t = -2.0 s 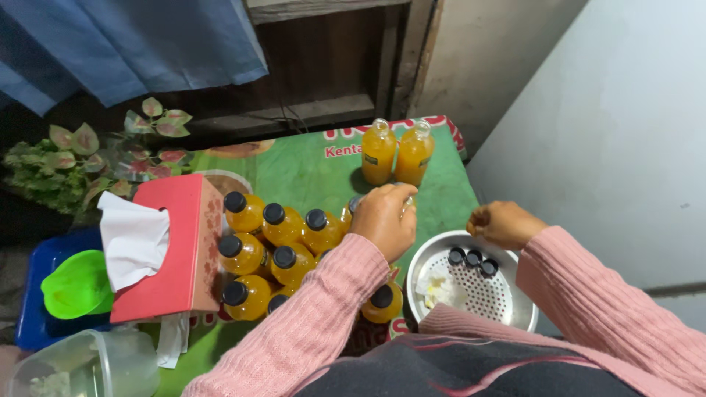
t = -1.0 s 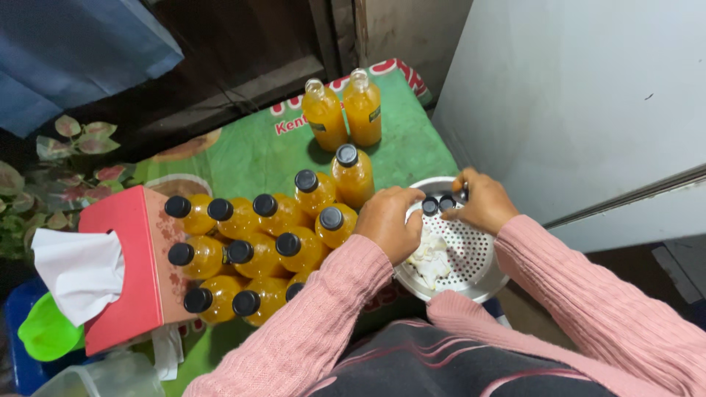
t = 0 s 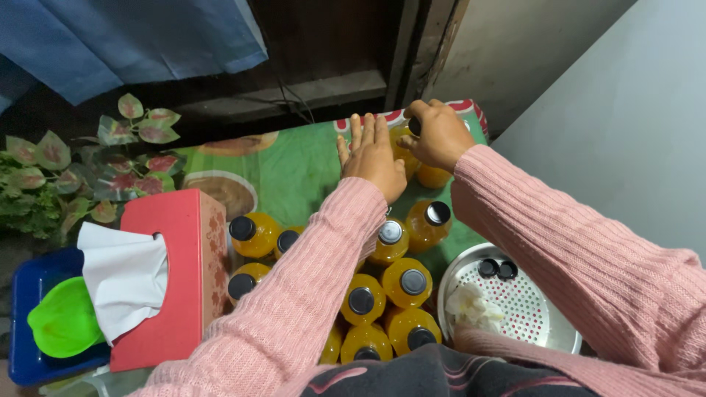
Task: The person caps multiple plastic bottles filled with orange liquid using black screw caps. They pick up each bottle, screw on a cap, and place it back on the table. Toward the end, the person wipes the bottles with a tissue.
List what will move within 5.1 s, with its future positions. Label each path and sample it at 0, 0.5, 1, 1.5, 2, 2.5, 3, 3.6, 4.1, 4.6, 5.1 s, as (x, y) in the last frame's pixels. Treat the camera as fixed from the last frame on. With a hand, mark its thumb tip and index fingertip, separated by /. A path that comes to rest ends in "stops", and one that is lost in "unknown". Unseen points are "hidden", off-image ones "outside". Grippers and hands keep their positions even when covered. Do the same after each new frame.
plastic bottle of orange liquid: (432, 169) (432, 163) (474, 166) (546, 244) (591, 281) (638, 300) (647, 306) (633, 312) (549, 223) (465, 206) (450, 215)
black screw cap: (416, 125) (421, 120) (574, 116) outside outside outside outside outside (611, 169) (485, 175) (463, 187)
left hand: (398, 163)/(377, 116) (402, 171)/(371, 118) (504, 211)/(439, 98) (588, 293)/(529, 190) (626, 336)/(574, 228) (687, 372)/(610, 239) (687, 376)/(621, 241) (644, 345)/(580, 226) (462, 211)/(408, 142) (422, 213)/(386, 162) (420, 213)/(387, 164)
right hand: (402, 142)/(411, 116) (407, 131)/(421, 114) (495, 136)/(507, 101) (647, 258)/(630, 180) (699, 314)/(681, 240) (690, 257)/outside outside (657, 292)/(665, 232) (554, 174)/(571, 140) (468, 187)/(474, 165) (451, 197)/(453, 174)

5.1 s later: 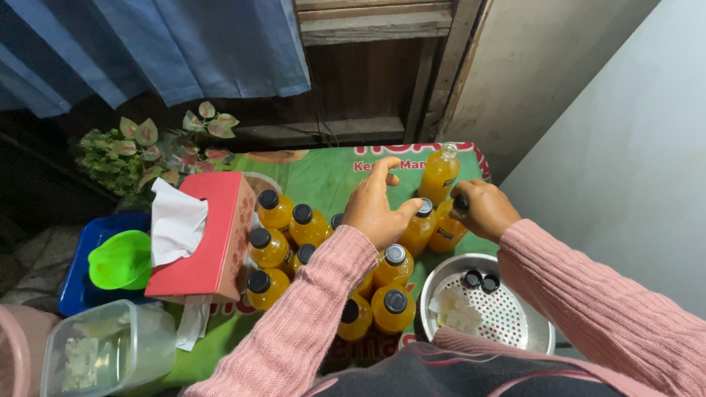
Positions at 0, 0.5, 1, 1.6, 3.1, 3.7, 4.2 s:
plastic bottle of orange liquid: (448, 227) (455, 201) stops
plastic bottle of orange liquid: (439, 175) (439, 175) (439, 175) (447, 170) (485, 230) (525, 233) (545, 231)
black screw cap: (490, 283) (490, 283) (490, 283) (490, 283) hidden (639, 163) (633, 180)
left hand: (417, 206)/(395, 166) (426, 171)/(416, 129) (435, 160)/(427, 126) (441, 180)/(428, 143) (511, 271)/(474, 202) (556, 285)/(516, 199) (573, 289)/(536, 196)
right hand: (451, 213)/(454, 195) (449, 159)/(470, 120) (444, 157)/(459, 127) (446, 165)/(449, 147) (472, 295)/(470, 275) (644, 174)/(633, 150) (643, 202)/(609, 156)

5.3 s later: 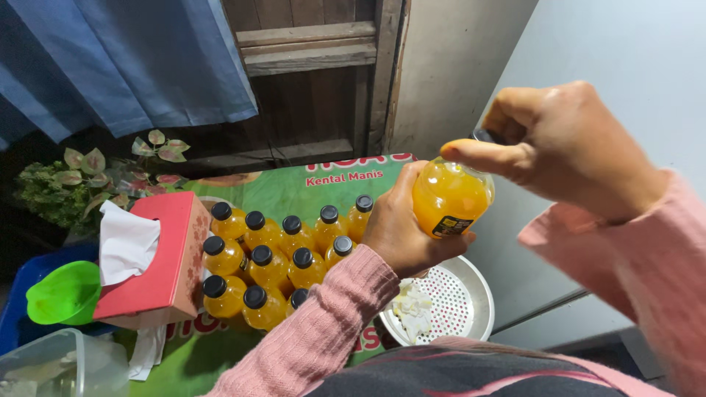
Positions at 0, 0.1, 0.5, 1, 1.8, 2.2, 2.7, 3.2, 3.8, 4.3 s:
plastic bottle of orange liquid: (451, 198) (452, 201) (430, 210) (270, 289) (221, 335) (231, 332) (223, 325) stops
black screw cap: (487, 137) (487, 140) (442, 161) (242, 256) (204, 327) (218, 324) (206, 315) stops
crumpled stained white tissue: (411, 308) (411, 308) (411, 308) (411, 308) (411, 308) (411, 308) (411, 308) (411, 308) (409, 245) (413, 204)
left hand: (471, 239)/(438, 174) (472, 244)/(435, 177) (457, 249)/(417, 181) (311, 322)/(266, 235) (239, 349)/(206, 310) (247, 348)/(218, 310) (225, 313)/(190, 277) (288, 254)/(266, 220) (403, 229)/(387, 221) (407, 201)/(419, 200)
right hand: (463, 157)/(500, 146) (455, 159)/(503, 141) (435, 180)/(447, 151) (255, 273)/(255, 235) (171, 283)/(168, 257) (210, 304)/(217, 281) (241, 274)/(243, 255) (411, 265)/(419, 248) (428, 249)/(422, 241) (411, 218)/(404, 193)

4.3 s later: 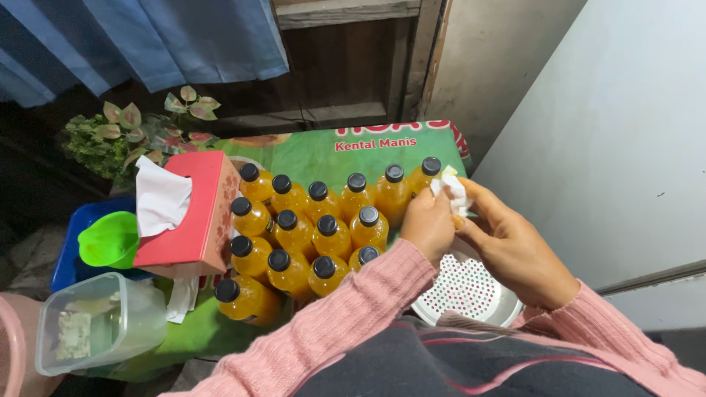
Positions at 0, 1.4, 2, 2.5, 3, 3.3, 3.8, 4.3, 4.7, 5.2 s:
crumpled stained white tissue: (451, 193) (436, 253) stops
pink tissue box: (185, 212) (185, 212) (182, 206) (160, 211) (135, 93) (229, 84) (297, 114) (317, 142) (322, 149) (288, 151)
white rectangular plastic lid: hidden hidden hidden hidden (245, 234) (245, 234) (245, 234) (245, 234) (245, 234) (229, 224)
left hand: (446, 191)/(460, 190) (284, 212)/(268, 197) (213, 244)/(138, 209) (179, 260)/(105, 196) (137, 184)/(47, 62) (227, 161)/(167, 74) (242, 159)/(224, 141) (251, 233)/(206, 212) (244, 239)/(209, 209) (230, 230)/(186, 201)
right hand: (455, 216)/(448, 185) (419, 231)/(426, 220) (208, 244)/(222, 227) (185, 224)/(205, 214) (222, 47)/(236, 73) (293, 55)/(301, 62) (347, 99)/(349, 103) (368, 138)/(360, 151) (379, 161)/(378, 171) (373, 132)/(390, 139)

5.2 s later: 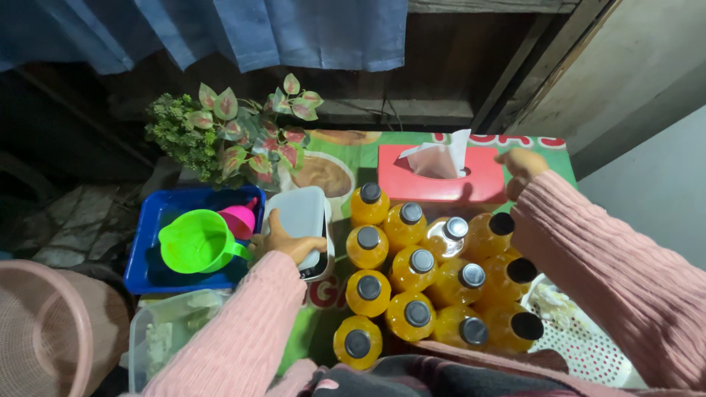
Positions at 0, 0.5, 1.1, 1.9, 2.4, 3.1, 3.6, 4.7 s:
white container of black caps: (301, 237) (303, 238) (319, 244) (327, 248) (326, 247) (415, 175) (486, 234) (511, 274)
white rectangular plastic lid: (296, 226) (303, 230) (317, 235) (325, 228) (298, 203) (479, 200) (490, 311) (523, 358)
left hand: (322, 250)/(270, 205) (330, 261)/(285, 216) (306, 234)/(274, 218) (231, 334)/(210, 325) (247, 299)/(240, 293) (366, 225)/(389, 205) (489, 287)/(499, 265) (505, 329)/(518, 309)
right hand: (493, 157)/(503, 164) (377, 202)/(372, 195) (316, 244)/(313, 245) (331, 242)/(327, 231) (326, 236)/(316, 230) (501, 242)/(482, 215) (552, 288)/(544, 285) (647, 339)/(647, 312)

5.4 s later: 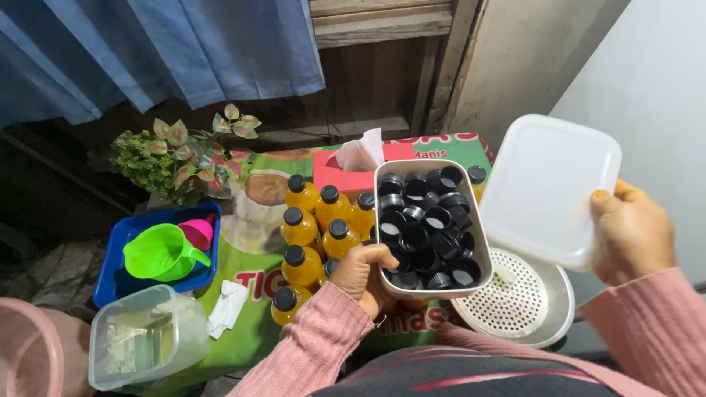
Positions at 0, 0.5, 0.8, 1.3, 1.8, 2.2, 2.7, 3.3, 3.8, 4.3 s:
white container of black caps: (431, 229) (439, 226) (446, 224) (442, 219) (436, 219) (425, 220) (284, 193) (265, 251) (279, 249) (223, 231)
white rectangular plastic lid: (549, 191) (471, 224) (452, 221) (442, 215) (436, 216) (424, 217) (283, 189) (265, 248) (279, 246) (224, 228)
left hand: (393, 261)/(408, 243) (399, 222)/(416, 220) (378, 206)/(416, 205) (417, 230)/(388, 212) (425, 240)/(380, 217) (409, 223)/(378, 232) (235, 183)/(246, 174) (247, 241)/(247, 244) (263, 257)/(253, 257) (302, 187)/(286, 149)
right hand: (594, 193)/(588, 181) (522, 207)/(502, 196) (496, 207)/(485, 201) (487, 201)/(480, 189) (484, 204)/(474, 188) (466, 195)/(450, 201) (385, 197)/(367, 206) (313, 225)/(310, 223) (301, 221)/(300, 225) (343, 189)/(364, 146)

